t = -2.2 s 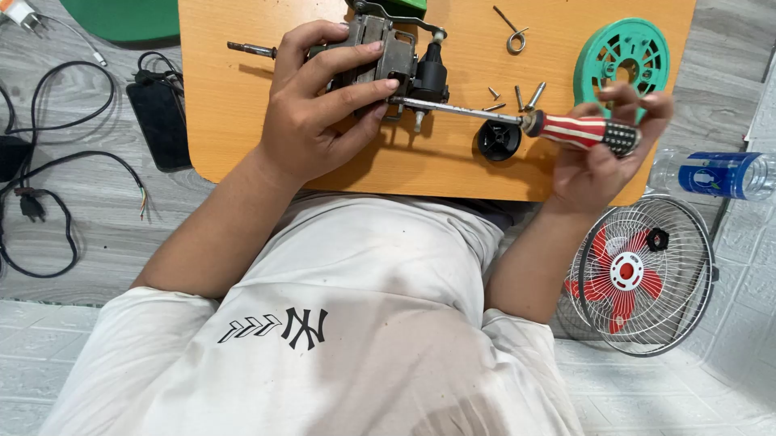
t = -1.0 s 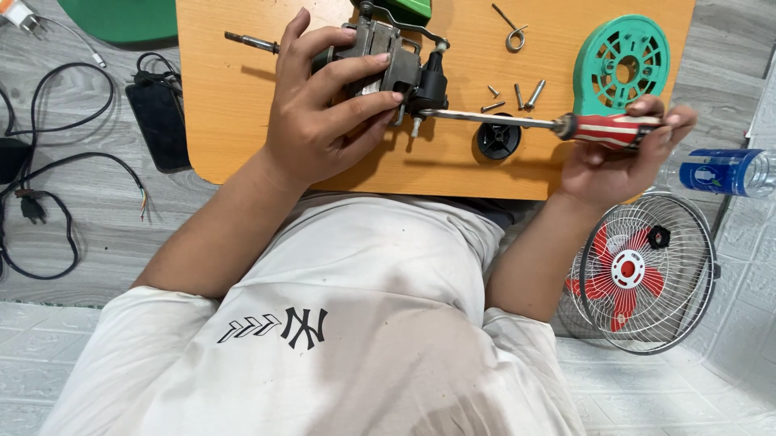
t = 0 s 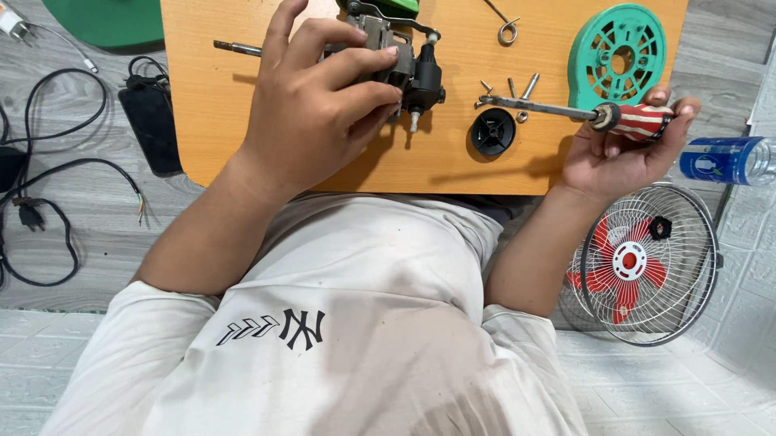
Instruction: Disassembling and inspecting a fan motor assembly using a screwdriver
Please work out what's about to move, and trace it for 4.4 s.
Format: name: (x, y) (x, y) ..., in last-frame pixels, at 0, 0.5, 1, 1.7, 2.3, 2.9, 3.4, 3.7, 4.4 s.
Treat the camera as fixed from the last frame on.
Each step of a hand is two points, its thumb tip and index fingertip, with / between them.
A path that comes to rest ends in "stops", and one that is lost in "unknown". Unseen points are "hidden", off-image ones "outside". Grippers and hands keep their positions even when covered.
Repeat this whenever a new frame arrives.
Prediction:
fan motor assembly with green bracket: (366, 58) (365, 58) (364, 62) (364, 62) (364, 62) (364, 62) (355, 59) (367, 90) (366, 91)
screwdriver with stars-and-stripes handle: (604, 116) (603, 113) (622, 109) (626, 106) (621, 107) (624, 108) (614, 101) (597, 102) (554, 74)
left hand: (397, 92)/(391, 94) (405, 94)/(398, 89) (460, 112)/(454, 124) (489, 75)/(480, 88) (488, 70)/(482, 82) (435, 96)/(448, 19) (371, 133)/(355, 6) (373, 133)/(380, 44) (380, 134)/(377, 43)
right hand: (686, 119)/(687, 115) (685, 118)/(685, 114) (700, 123)/(695, 113) (699, 124)/(697, 113) (696, 124)/(693, 112) (701, 128)/(693, 112) (698, 121)/(689, 110) (683, 114)/(684, 105) (667, 83)/(662, 71)

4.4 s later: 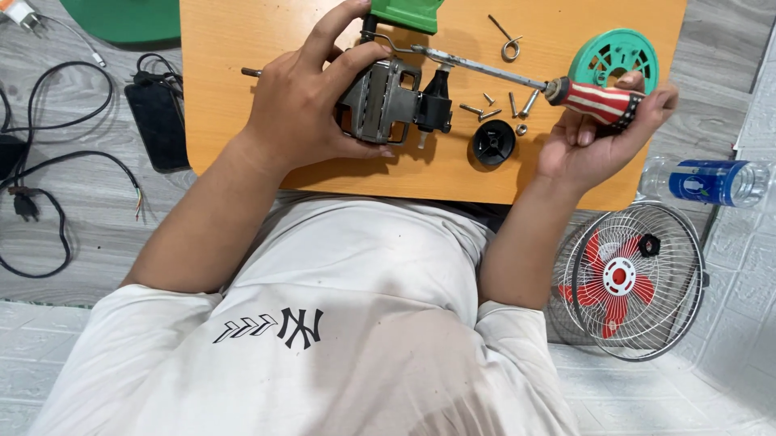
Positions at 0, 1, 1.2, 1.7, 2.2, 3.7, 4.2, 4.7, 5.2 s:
screwdriver with stars-and-stripes handle: (558, 91) (540, 102) (538, 101) (538, 102) (538, 116) (544, 115) (546, 113) (541, 122) (539, 133)
left hand: (387, 141)/(391, 53) (388, 140)/(389, 55) (387, 139)/(388, 52) (389, 146)/(388, 55) (383, 147)/(386, 51) (382, 141)/(381, 43) (381, 141)/(375, 44) (382, 146)/(380, 53) (384, 147)/(379, 53)
right hand: (666, 104)/(661, 93) (637, 105)/(639, 105) (636, 104)/(636, 104) (640, 108)/(644, 106) (621, 137)/(637, 138) (618, 141)/(699, 109) (633, 147)/(661, 110) (626, 143)/(642, 120) (632, 150)/(640, 132)

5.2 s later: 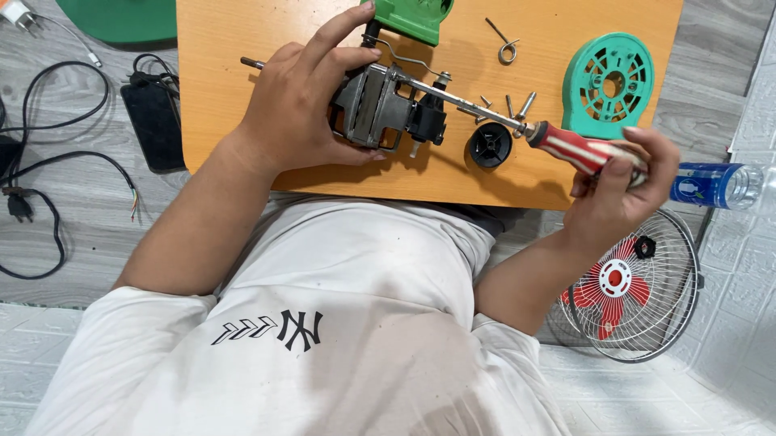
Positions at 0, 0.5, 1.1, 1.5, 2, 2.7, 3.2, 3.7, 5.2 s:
metal screw: (396, 75) (396, 80) (397, 88) stops
left hand: (382, 147)/(379, 53) (380, 145)/(397, 66) (384, 147)/(392, 74) (390, 149)/(391, 80) (387, 141)/(387, 79) (387, 145)/(392, 81) (387, 146)/(391, 85) (388, 143)/(390, 74) (385, 142)/(389, 82)
right hand: (629, 153)/(636, 135) (606, 163)/(654, 146) (607, 193)/(657, 150) (587, 187)/(669, 169) (602, 192)/(668, 152) (596, 194)/(676, 175) (592, 192)/(673, 168) (625, 189)/(645, 136) (619, 183)/(653, 132)

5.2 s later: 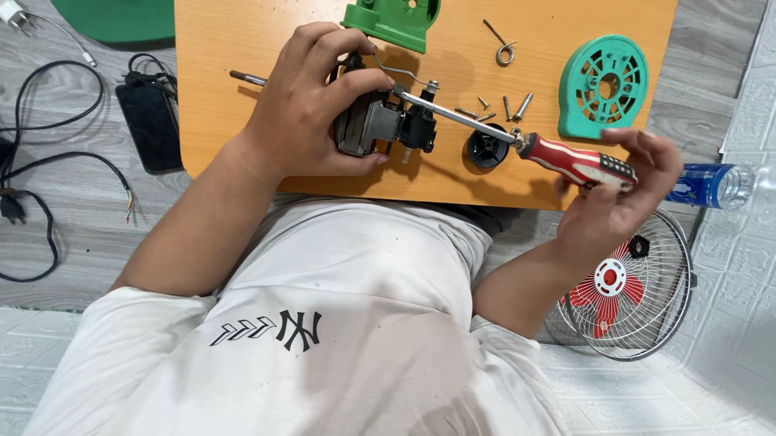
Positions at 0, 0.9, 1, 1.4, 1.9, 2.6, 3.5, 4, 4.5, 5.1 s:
right hand: (618, 185)/(651, 135) (585, 195)/(643, 183) (585, 197)/(646, 170) (611, 187)/(642, 140) (592, 193)/(636, 183) (581, 190)/(657, 195) (638, 184)/(674, 158) (601, 192)/(642, 172) (596, 204)/(658, 199) (601, 190)/(640, 178)

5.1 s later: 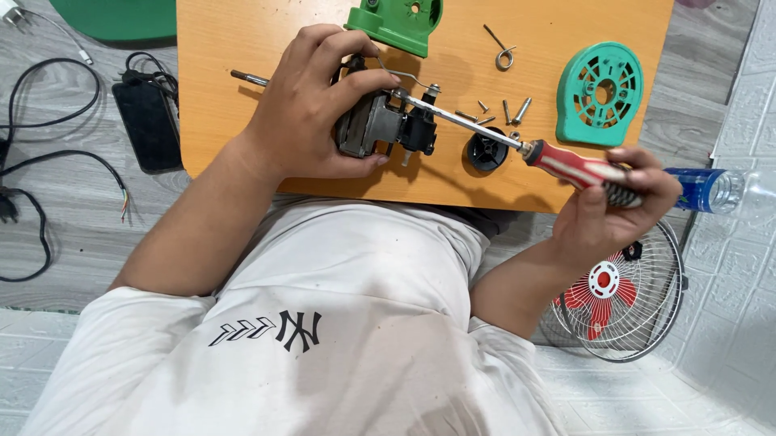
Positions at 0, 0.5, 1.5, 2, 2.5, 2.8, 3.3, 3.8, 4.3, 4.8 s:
fan motor assembly with green bracket: (361, 115) (361, 115) (363, 112) (365, 109) (369, 114) (372, 117) (371, 111) (373, 103) stops
screwdriver with stars-and-stripes handle: (532, 153) (535, 154) (535, 137) (539, 139) (577, 146) (579, 146) (574, 141) stops
metal screw: (398, 93) (398, 93) (409, 89) (417, 101) hidden hidden hidden hidden hidden hidden
left hand: (382, 145)/(395, 81) (384, 149)/(395, 83) (396, 83)/(397, 71) (398, 94)/(411, 87) (400, 111)/(408, 117) (391, 138)/(392, 132) (387, 132)/(385, 125) (348, 134)/(361, 137) (354, 144)/(358, 141) (355, 152)/(356, 150)
right hand: (598, 190)/(636, 179) (589, 195)/(647, 166) (585, 170)/(626, 168) (587, 163)/(627, 160) (616, 166)/(647, 153) (616, 166)/(650, 155) (614, 163)/(645, 155) stops

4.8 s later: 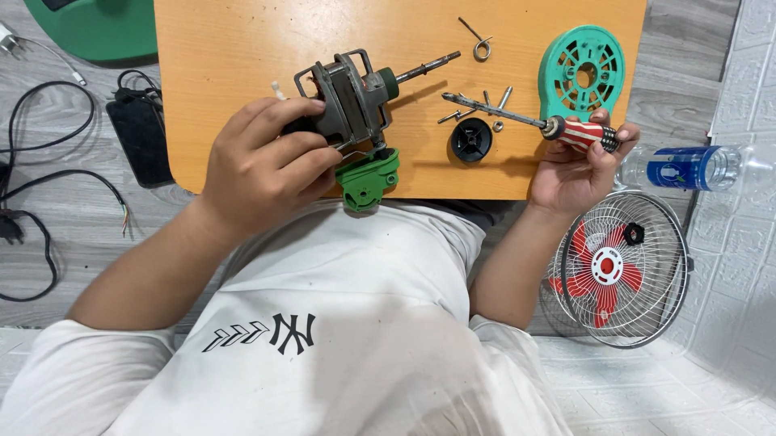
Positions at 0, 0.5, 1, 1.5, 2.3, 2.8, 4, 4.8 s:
fan motor assembly with green bracket: (344, 103) (340, 100) (340, 100) (340, 100) (292, 54) (290, 22) (297, 15) (325, 102)
screwdriver with stars-and-stripes handle: (553, 127) (559, 126) (559, 128) (571, 127) (567, 129) (567, 131) (554, 127) (555, 125)
left hand: (333, 155)/(333, 153) (426, 142)/(426, 140) (446, 93)/(438, 102) (347, 170)/(393, 94) (331, 109)/(262, 3) (329, 82)/outside (321, 39)/outside (359, 144)/(341, 59)
right hand: (593, 145)/(624, 135) (597, 146)/(627, 134) (598, 148)/(629, 136) (606, 143)/(634, 133) (603, 144)/(629, 130) (609, 142)/(629, 128) (611, 137)/(629, 128) (614, 136)/(628, 126)

